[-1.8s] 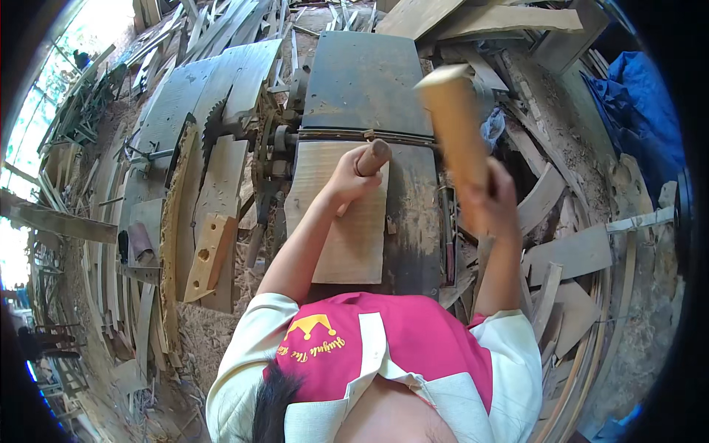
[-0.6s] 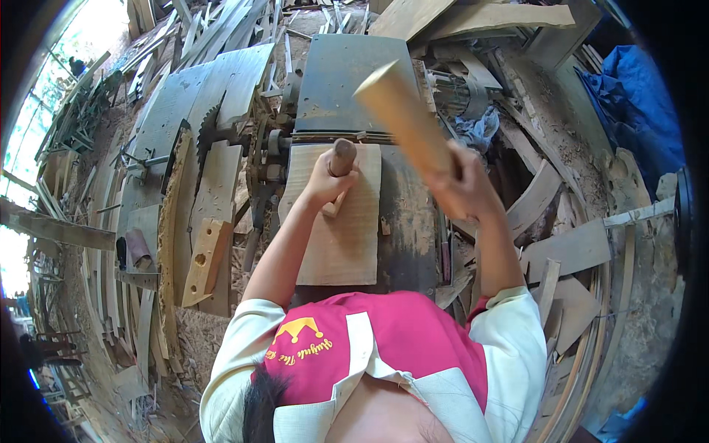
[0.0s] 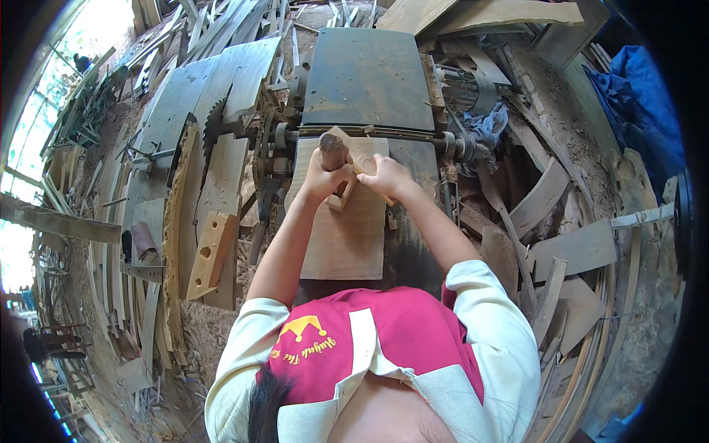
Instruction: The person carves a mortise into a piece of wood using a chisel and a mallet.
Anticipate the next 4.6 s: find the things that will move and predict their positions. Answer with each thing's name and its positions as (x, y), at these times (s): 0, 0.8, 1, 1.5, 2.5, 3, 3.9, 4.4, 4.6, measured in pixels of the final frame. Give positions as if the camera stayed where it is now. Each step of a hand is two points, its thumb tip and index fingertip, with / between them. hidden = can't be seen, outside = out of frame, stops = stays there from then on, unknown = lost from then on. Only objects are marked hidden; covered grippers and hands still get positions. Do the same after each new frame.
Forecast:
wooden-handled chisel: (332, 156) (300, 169) (290, 170) (276, 172) (284, 178) (302, 162) (323, 149) (333, 154) (327, 146)
plain wooden block mallet: (359, 163) (354, 161) (353, 160) (348, 155) (351, 161) (350, 161) (354, 166) (374, 138) (461, 57)
left hand: (353, 171)/(344, 161) (321, 173)/(314, 163) (305, 171)/(300, 163) (274, 166)/(276, 161) (235, 145)/(239, 156) (283, 129)/(268, 125) (342, 137)/(337, 139) (350, 151)/(342, 154) (346, 147)/(336, 152)
right hand: (362, 179)/(377, 161) (355, 181)/(375, 162) (354, 180)/(373, 161) (349, 177)/(368, 158) (353, 182)/(372, 168) (352, 182)/(371, 169) (352, 182)/(372, 169) (377, 152)/(388, 142) (432, 106)/(428, 87)

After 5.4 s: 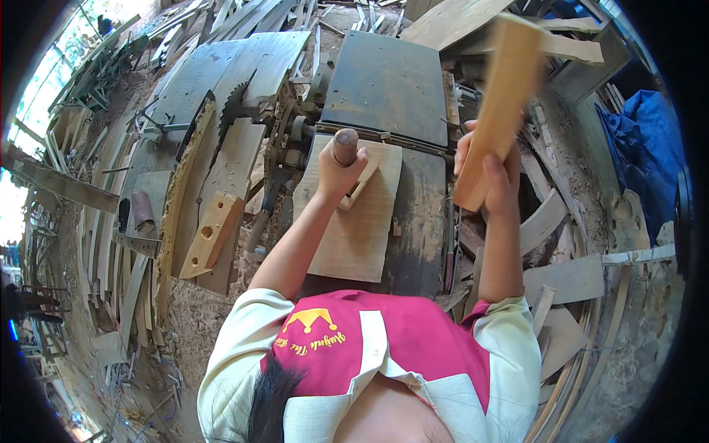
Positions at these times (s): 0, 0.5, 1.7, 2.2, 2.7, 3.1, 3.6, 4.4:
wooden-handled chisel: (345, 151) (361, 157) (317, 162) (331, 144) (339, 142) (350, 143) (379, 161) (344, 141)
plain wooden block mallet: (500, 111) (435, 145) (378, 184) (378, 183) (376, 184) (379, 185) (384, 197) (378, 185)
left hand: (366, 153)/(358, 151) (376, 159)/(370, 150) (337, 147)/(328, 152) (348, 138)/(331, 129) (357, 138)/(350, 138) (365, 147)/(358, 145) (392, 168)/(384, 159) (362, 140)/(351, 146)
right hand: (468, 163)/(462, 143) (450, 204)/(451, 182) (375, 199)/(395, 192) stops

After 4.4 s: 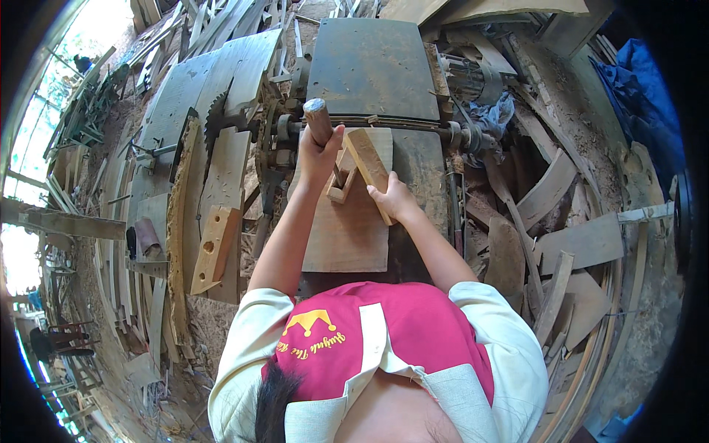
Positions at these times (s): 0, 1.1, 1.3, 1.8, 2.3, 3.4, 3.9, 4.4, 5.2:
wooden-handled chisel: (323, 134) (357, 138) (357, 142) (359, 144) (361, 143) (336, 140) (330, 145) (305, 141) (338, 138)
plain wooden block mallet: (371, 171) (382, 175) (402, 144) (448, 140) (534, 130) (412, 170) (379, 171) (379, 174) (379, 178)
left hand: (342, 130)/(332, 137) (372, 146)/(361, 139) (372, 148)/(361, 142) (374, 149)/(362, 144) (376, 151)/(369, 139) (352, 144)/(341, 146) (348, 147)/(340, 149) (321, 129)/(316, 137) (357, 137)/(345, 141)
right hand: (370, 189)/(391, 177) (377, 185)/(393, 177) (403, 166)/(408, 155) (462, 194)/(460, 156) (478, 186)/(473, 147) (412, 190)/(429, 175) (378, 187)/(398, 173) unknown

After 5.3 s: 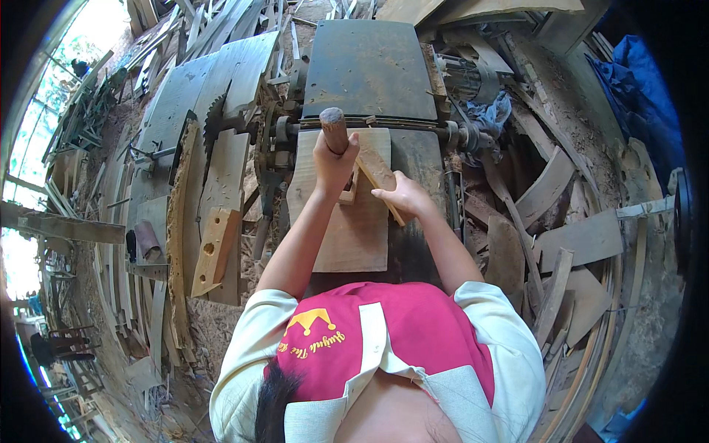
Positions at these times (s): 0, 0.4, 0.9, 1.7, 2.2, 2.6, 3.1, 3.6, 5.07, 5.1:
wooden-handled chisel: (336, 138) (350, 136) (356, 144) (364, 146) (369, 151) (342, 146) (295, 160) (318, 144) (323, 139) (323, 139)
plain wooden block mallet: (378, 177) (403, 143) (451, 118) (487, 110) (423, 139) (378, 163) (369, 164) stops
left hand: (355, 138)/(343, 141) (366, 139)/(354, 137) (374, 145)/(361, 138) (378, 149)/(367, 138) (380, 154)/(370, 144) (359, 148)/(350, 141) (305, 144)/(304, 151) (334, 135)/(328, 140) (343, 132)/(338, 140) (343, 134)/(337, 140)
right hand: (377, 191)/(397, 178) (413, 167)/(425, 153) (467, 162)/(461, 136) (484, 151)/(478, 131) (431, 167)/(434, 153) (375, 170)/(387, 169) (367, 179)/(387, 168) stops

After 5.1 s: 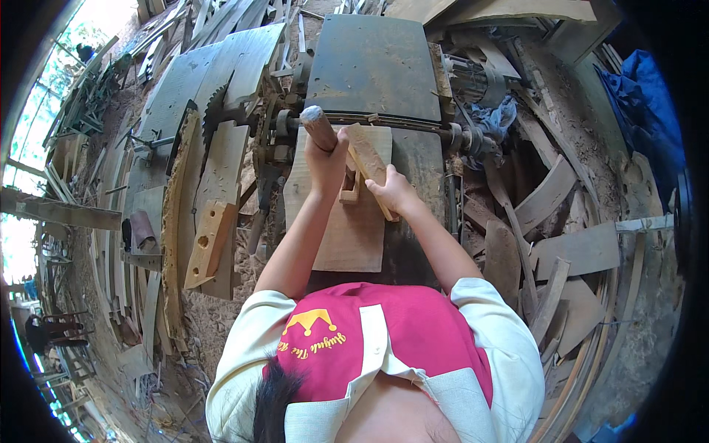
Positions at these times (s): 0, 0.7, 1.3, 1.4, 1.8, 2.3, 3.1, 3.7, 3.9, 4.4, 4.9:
wooden-handled chisel: (323, 136) (360, 138) (359, 140) (361, 139) (376, 146) (390, 147) (382, 151) (364, 146) (379, 154) (387, 162) (381, 156)
plain wooden block mallet: (370, 167) (387, 175) (419, 144) (515, 112) (512, 119) (478, 133) (431, 173) (422, 197) stops
left hand: (344, 131)/(338, 138) (378, 140)/(361, 140) (377, 143)/(364, 137) (380, 143)/(366, 137) (386, 155)/(374, 143) (394, 158)/(382, 144) (390, 157)/(379, 146) (380, 149)/(365, 143) (391, 160)/(382, 149) (363, 199)/(340, 169) (361, 201)/(340, 170)
right hand: (368, 183)/(388, 172) (380, 189)/(397, 171) (450, 180)/(457, 144) (501, 170)/(493, 134) (471, 166)/(473, 146) (477, 177)/(480, 152) (433, 193)/(448, 180) (410, 185)/(441, 160) (388, 162)/(422, 111) (384, 144)/(388, 148) (373, 145)/(377, 148)

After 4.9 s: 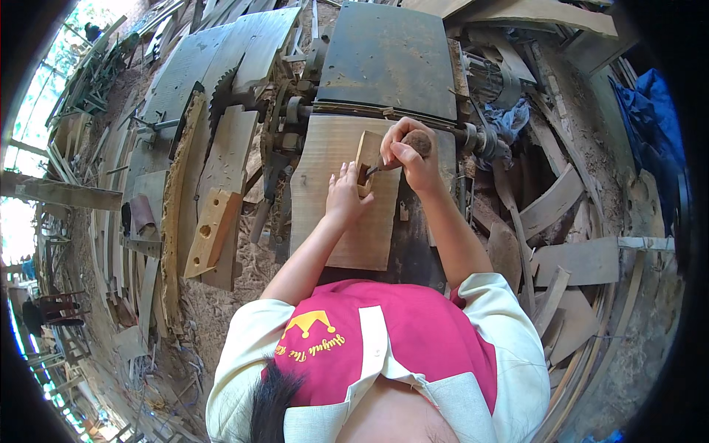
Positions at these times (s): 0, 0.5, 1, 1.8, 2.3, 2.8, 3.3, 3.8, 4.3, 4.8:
wooden-handled chisel: (400, 156) (392, 152) (401, 139) (403, 139) (395, 141) (389, 136) (395, 135) (389, 133) (398, 135) (407, 136)
plain wooden block mallet: (432, 205) (432, 205) (432, 205) (432, 205) (432, 205) (432, 205) (432, 205) (463, 166) (534, 125) (553, 146)
small mortised wood workpiece: (367, 163) (365, 163) (379, 167) (384, 171) (383, 172) (396, 178) stops
left hand: (370, 196)/(351, 163) (369, 196)/(352, 161) (359, 193)/(361, 159) (357, 195)/(368, 160) (359, 194)/(367, 162) (402, 163)/(398, 143) (405, 155)/(398, 147) (398, 152)/(391, 146) (408, 153)/(404, 141) (414, 156)/(412, 139)
right hand: (393, 144)/(397, 147) (378, 149)/(383, 146) (402, 123)/(400, 122) (404, 109)/(405, 117) (384, 124)/(389, 128) (378, 131)/(381, 128) (421, 214)/(453, 196) (473, 190)/(469, 185) (518, 191)/(525, 157) (503, 191)/(508, 164)

